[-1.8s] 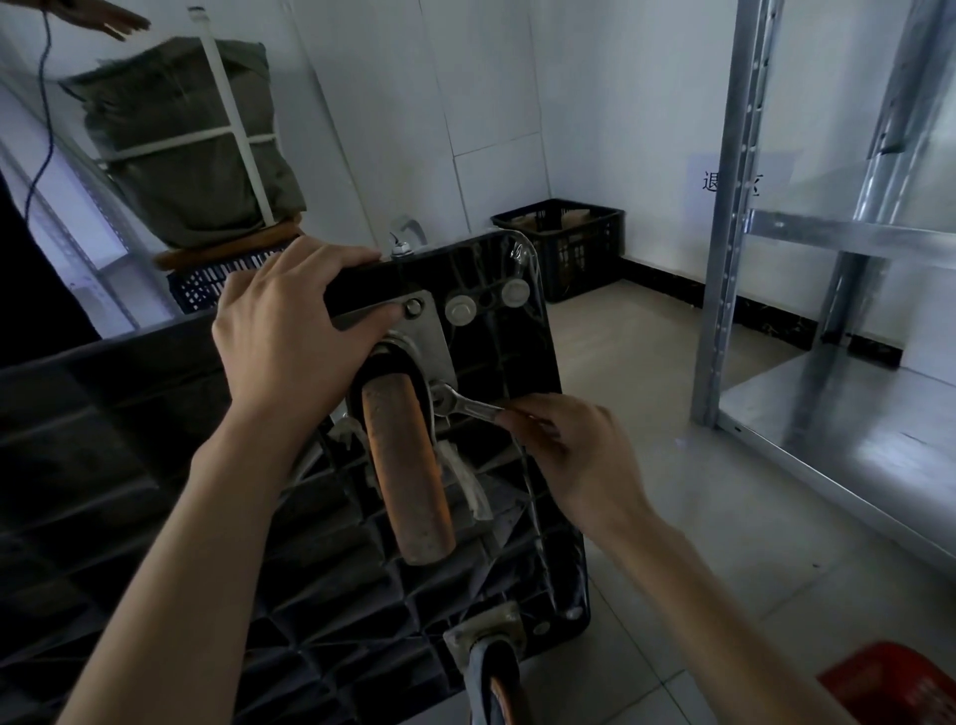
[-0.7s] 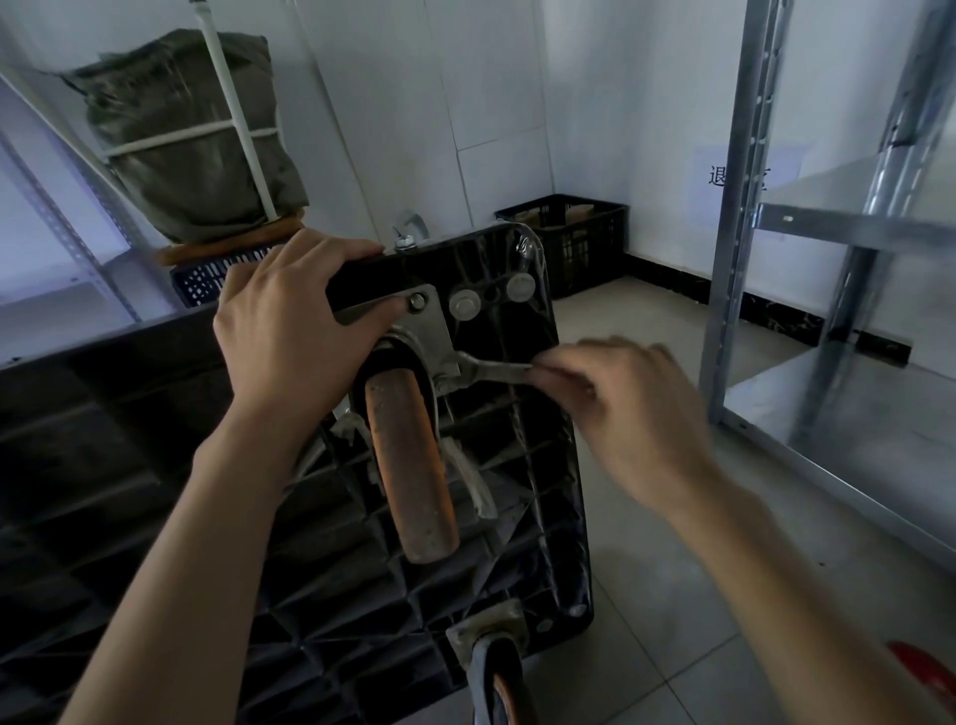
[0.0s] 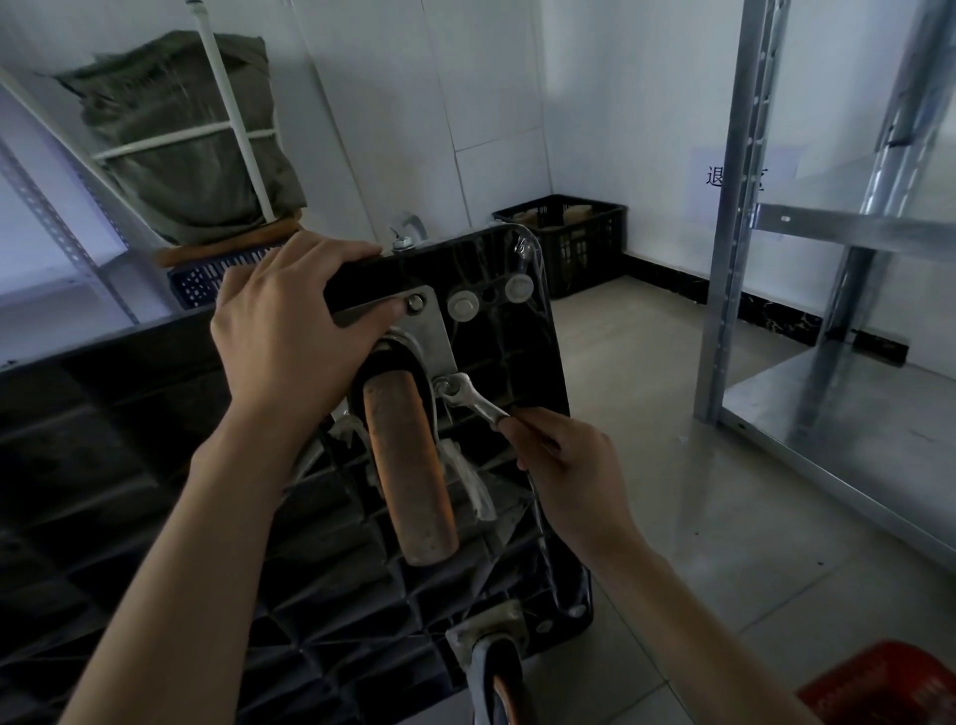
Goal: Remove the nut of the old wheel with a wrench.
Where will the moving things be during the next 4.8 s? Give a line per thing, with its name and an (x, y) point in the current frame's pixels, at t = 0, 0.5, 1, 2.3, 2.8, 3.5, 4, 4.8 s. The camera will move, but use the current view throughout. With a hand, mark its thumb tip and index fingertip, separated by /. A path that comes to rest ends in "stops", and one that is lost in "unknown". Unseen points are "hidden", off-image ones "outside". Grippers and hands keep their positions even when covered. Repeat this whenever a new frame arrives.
silver open-end wrench: (503, 420) (484, 434) (486, 434) (493, 439) (485, 440) (495, 440) (513, 410) (506, 414)
right hand: (512, 418)/(497, 425) (490, 431)/(474, 447) (491, 427)/(481, 451) (499, 440)/(485, 462) (490, 442)/(474, 462) (500, 442)/(486, 454) (524, 408)/(519, 418) (512, 410)/(504, 413)

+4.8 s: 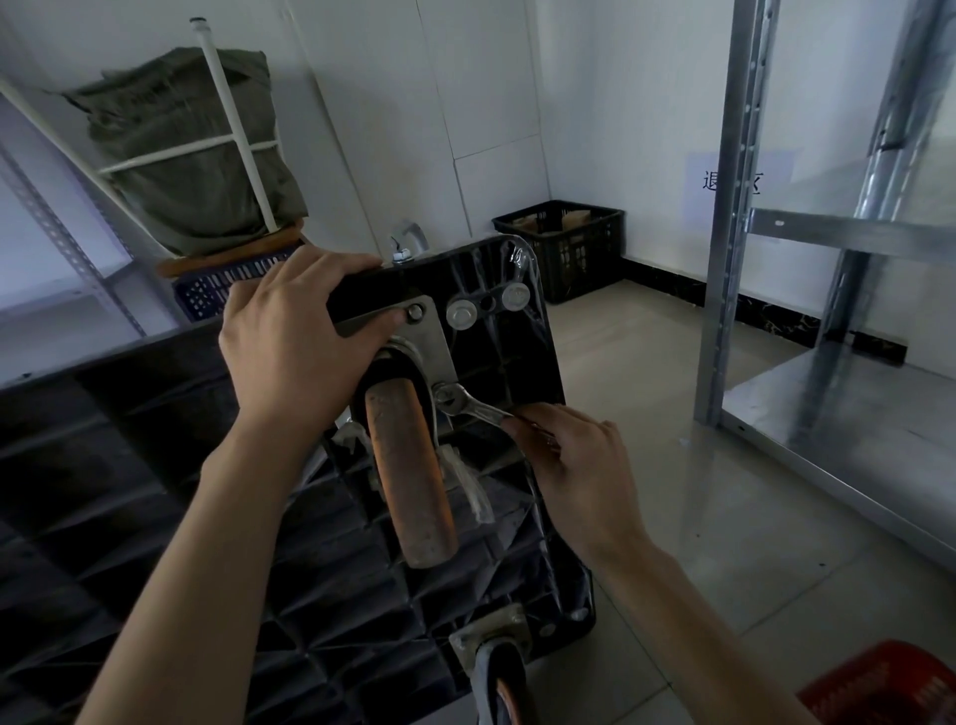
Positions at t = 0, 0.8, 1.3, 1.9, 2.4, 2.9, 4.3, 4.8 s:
silver open-end wrench: (505, 420) (509, 374) (508, 293) (339, 289) (253, 316) (273, 327) (281, 326) (281, 326)
left hand: (398, 302)/(370, 253) (398, 303)/(372, 254) (383, 271)/(355, 225) (301, 234)/(338, 244) (275, 237)/(285, 298) (290, 250)/(297, 306) (292, 246)/(306, 298) (293, 249)/(303, 299)
right hand: (510, 416)/(503, 419) (513, 361)/(512, 374) (522, 301)/(494, 314) (408, 303)/(386, 289) (439, 418)/(442, 389) (441, 404)/(449, 389) (436, 420)/(436, 384) (440, 410)/(439, 390)

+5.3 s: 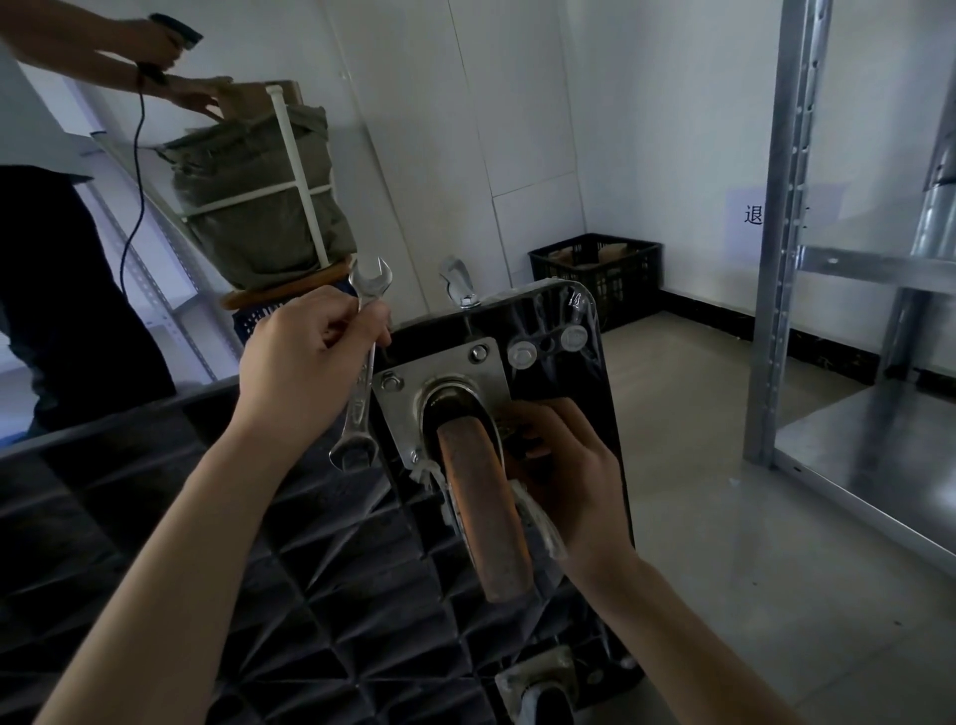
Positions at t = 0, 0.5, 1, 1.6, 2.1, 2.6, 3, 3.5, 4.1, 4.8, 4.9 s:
silver open-end wrench: (363, 368) (364, 366) (364, 368) (363, 369) (365, 367) (311, 430) (305, 441) (276, 420) (275, 404) (385, 494) (352, 470)
left hand: (378, 296)/(381, 343) (377, 297)/(383, 342) (376, 299)/(383, 343) (374, 297)/(379, 344) (374, 300)/(379, 343) (320, 372)/(330, 422) (356, 408)/(351, 448) (373, 388)/(315, 418) (380, 375)/(311, 404) (386, 450)/(402, 511) (363, 442)/(362, 479)
right hand: (501, 453)/(503, 418) (503, 440)/(504, 424) (509, 446)/(506, 427) (433, 303)/(428, 287) (434, 318)/(431, 298) (437, 332)/(434, 305) (430, 331)/(433, 307) stops

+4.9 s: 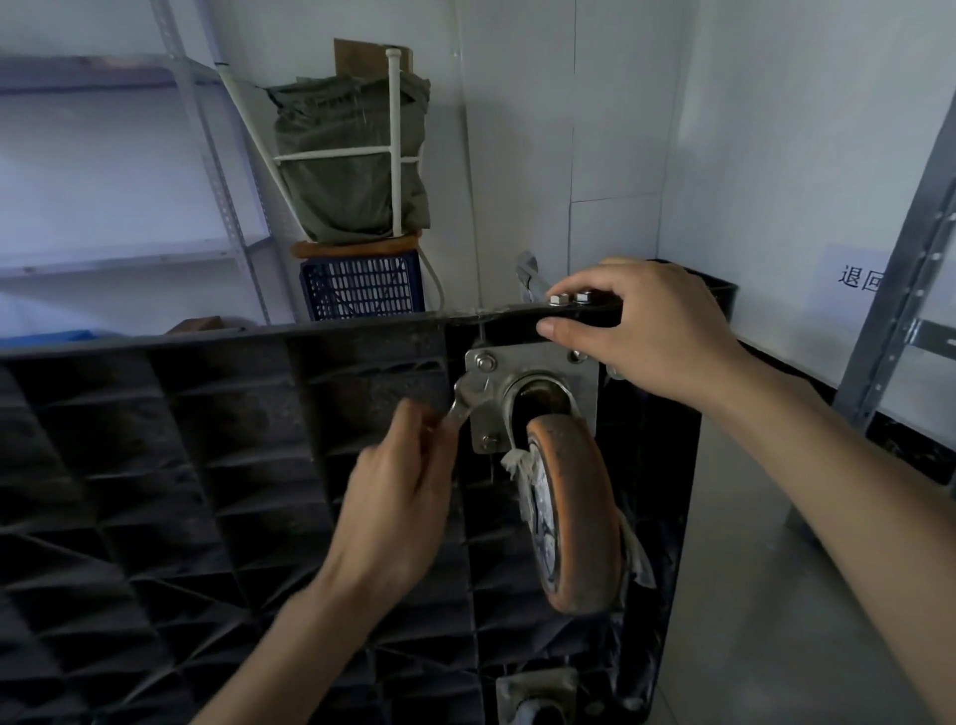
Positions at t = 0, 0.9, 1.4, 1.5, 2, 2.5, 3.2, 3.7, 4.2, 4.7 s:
silver open-end wrench: (438, 441) (447, 426) (406, 434) (388, 415) (384, 358) (456, 435) (407, 424) (378, 356) (396, 388) (464, 456)
left hand: (455, 416)/(444, 453) (458, 397)/(450, 451) (440, 411)/(416, 460) (435, 397)/(410, 425) (469, 342)/(394, 355) (465, 403)/(459, 474) (438, 400)/(419, 433) (467, 348)/(398, 354) (457, 366)/(381, 410) (482, 411)/(488, 472)

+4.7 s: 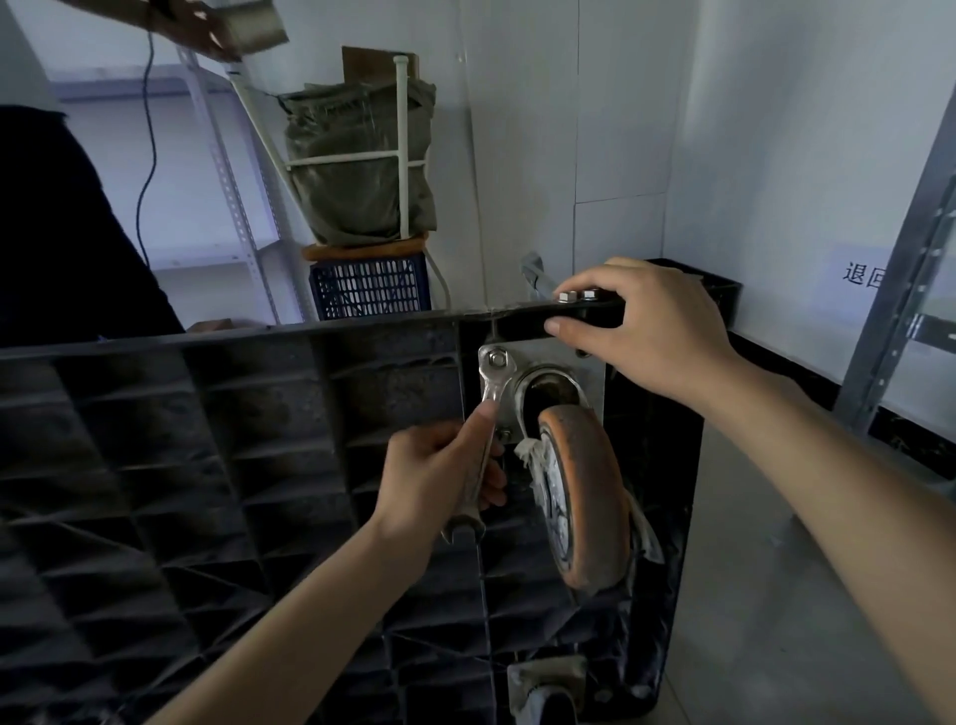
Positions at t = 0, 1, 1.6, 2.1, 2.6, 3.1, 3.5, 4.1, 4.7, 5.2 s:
silver open-end wrench: (478, 445) (402, 340) (409, 331) (415, 323) (481, 440) (419, 412) (398, 344) (422, 307) (450, 428) (431, 435)
left hand: (494, 403)/(500, 461) (479, 341)/(409, 335) unknown

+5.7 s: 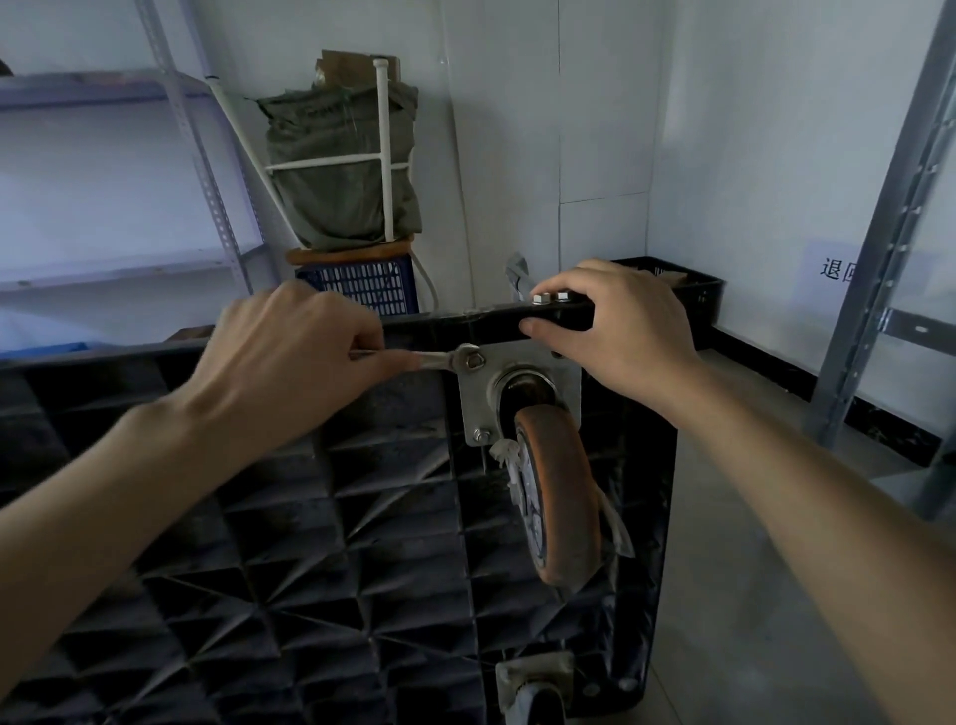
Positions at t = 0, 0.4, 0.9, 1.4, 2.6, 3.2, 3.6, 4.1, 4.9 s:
silver open-end wrench: (376, 356) (370, 323) (367, 356) (423, 441) (397, 419) (394, 450) (375, 377) (381, 370) (418, 444)
left hand: (428, 351)/(372, 359) (438, 329)/(376, 319) (414, 354)/(362, 365) (438, 418)/(423, 485) (429, 401)/(390, 444) (419, 428)/(403, 477) (416, 366)/(370, 382) (420, 363)/(372, 376) (431, 417)/(411, 470)

